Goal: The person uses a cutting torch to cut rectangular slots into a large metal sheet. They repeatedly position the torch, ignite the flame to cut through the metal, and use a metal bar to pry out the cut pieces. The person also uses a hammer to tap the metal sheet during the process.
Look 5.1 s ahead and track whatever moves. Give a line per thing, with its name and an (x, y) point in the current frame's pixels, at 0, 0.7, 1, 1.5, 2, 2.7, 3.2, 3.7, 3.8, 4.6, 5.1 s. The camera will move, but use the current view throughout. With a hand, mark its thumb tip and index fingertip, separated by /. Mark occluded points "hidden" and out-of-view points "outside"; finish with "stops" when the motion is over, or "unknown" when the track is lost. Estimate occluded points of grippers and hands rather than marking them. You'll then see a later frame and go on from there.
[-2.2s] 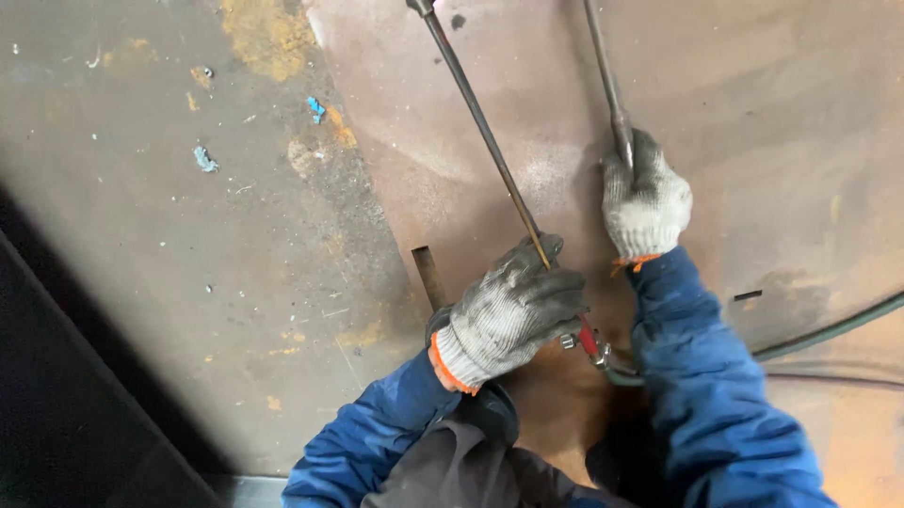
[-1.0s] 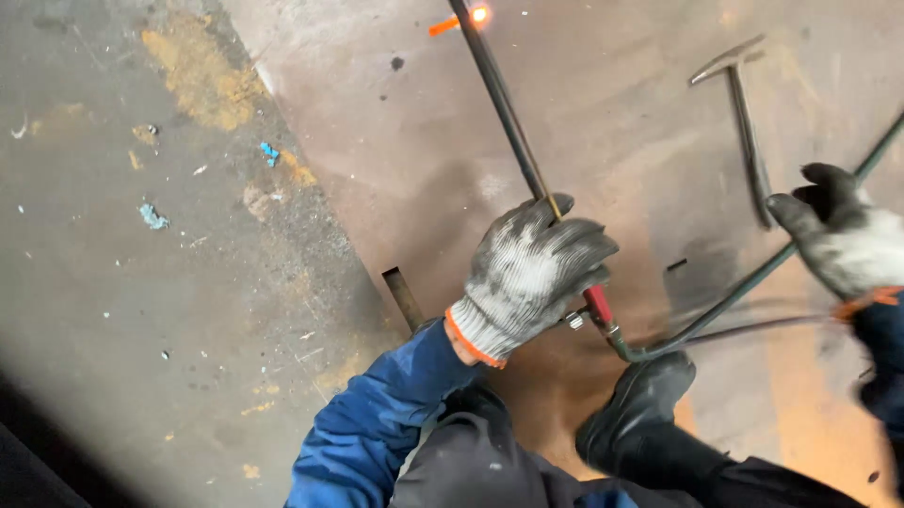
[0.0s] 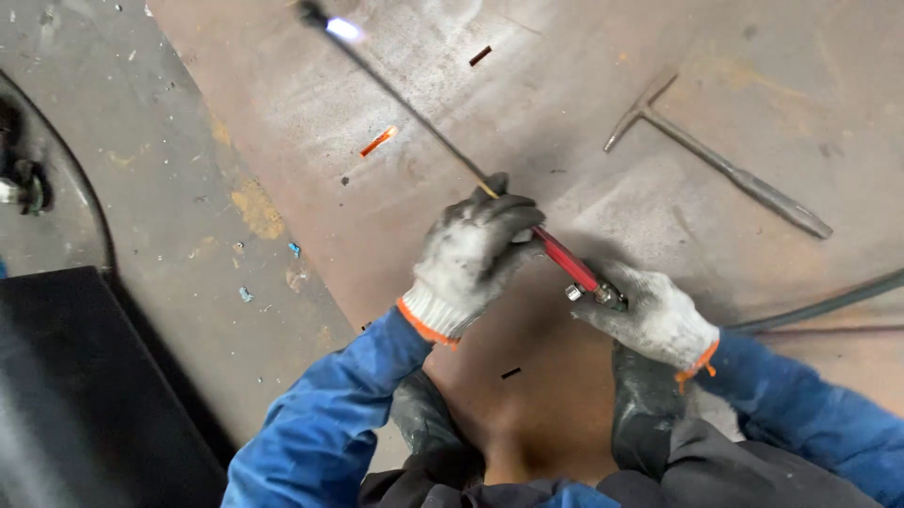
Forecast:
cutting torch with red handle: (469, 167) (538, 141) (528, 124) (530, 110) (526, 133) (494, 174) (504, 126) stops
left hand: (529, 248)/(531, 216) (605, 221)/(594, 182) (588, 176)/(566, 143) (574, 160)/(566, 131) (556, 175)/(554, 145) (520, 218)/(515, 192) (537, 175)/(533, 147) (531, 173)/(526, 145) stops
right hand: (578, 315)/(587, 277) (611, 292)/(619, 256) (604, 267)/(606, 242) (596, 246)/(598, 226) (572, 245)/(577, 227) (537, 285)/(539, 265) (564, 253)/(572, 233) (556, 249)/(561, 227) stops

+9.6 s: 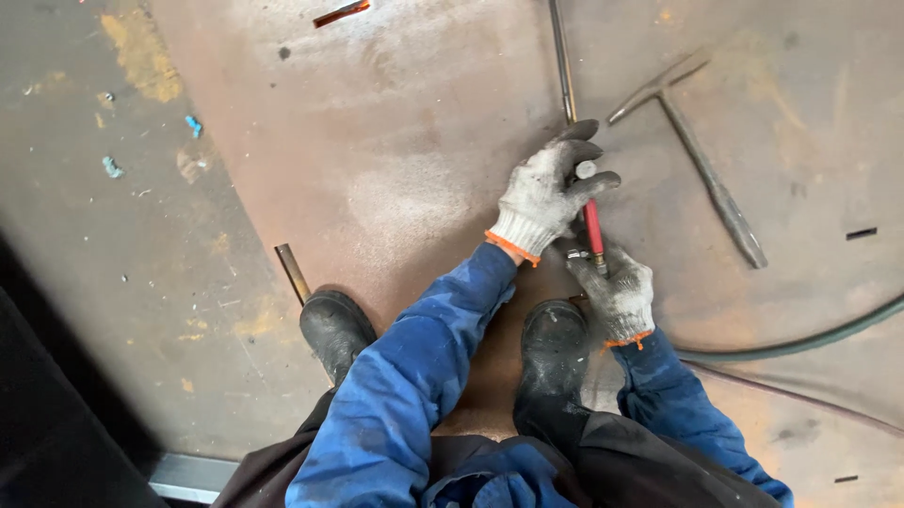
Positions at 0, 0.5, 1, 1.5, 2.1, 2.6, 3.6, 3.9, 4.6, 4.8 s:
left hand: (604, 182)/(594, 152) (612, 184)/(595, 153) (612, 184)/(595, 153) (616, 183)/(596, 151) (619, 182)/(599, 153) stops

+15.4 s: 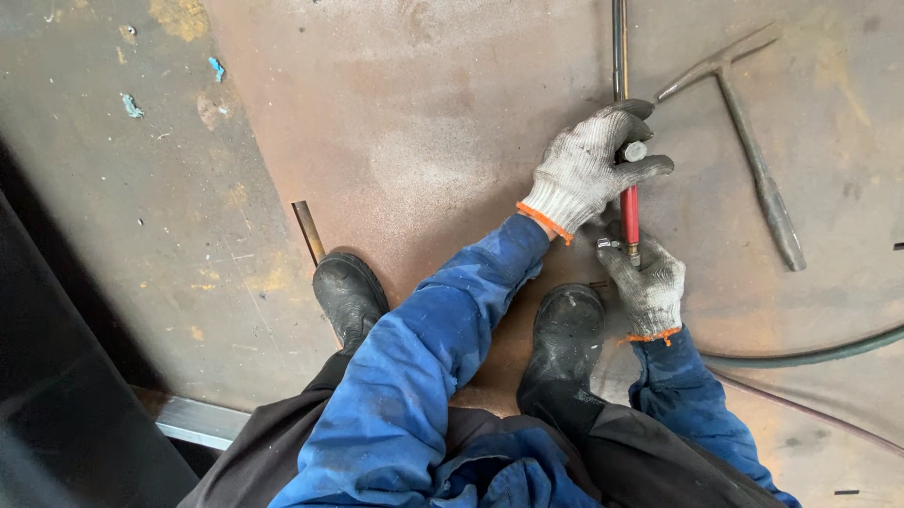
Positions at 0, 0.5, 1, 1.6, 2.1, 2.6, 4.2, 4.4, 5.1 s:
cutting torch with red handle: (621, 80) (619, 81) (617, 84) (669, 70) (588, 106) (559, 106) (559, 88) (556, 91) (554, 97)
metal chipping hammer: (753, 152) (753, 152) (753, 152) (753, 152) (760, 156) (690, 114) outside outside outside
left hand: (669, 168)/(646, 118) (666, 169)/(645, 117) (666, 172)/(641, 134) (697, 185)/(706, 147) (646, 239)/(657, 199) (615, 250)/(629, 228) (619, 242)/(636, 221) stops
right hand: (604, 251)/(615, 234) (604, 250)/(617, 232) (605, 250)/(616, 233) (626, 262)/(635, 250) (747, 227)/(788, 204) (663, 194)/(665, 165) (697, 37)/outside (742, 14)/outside (748, 36)/outside

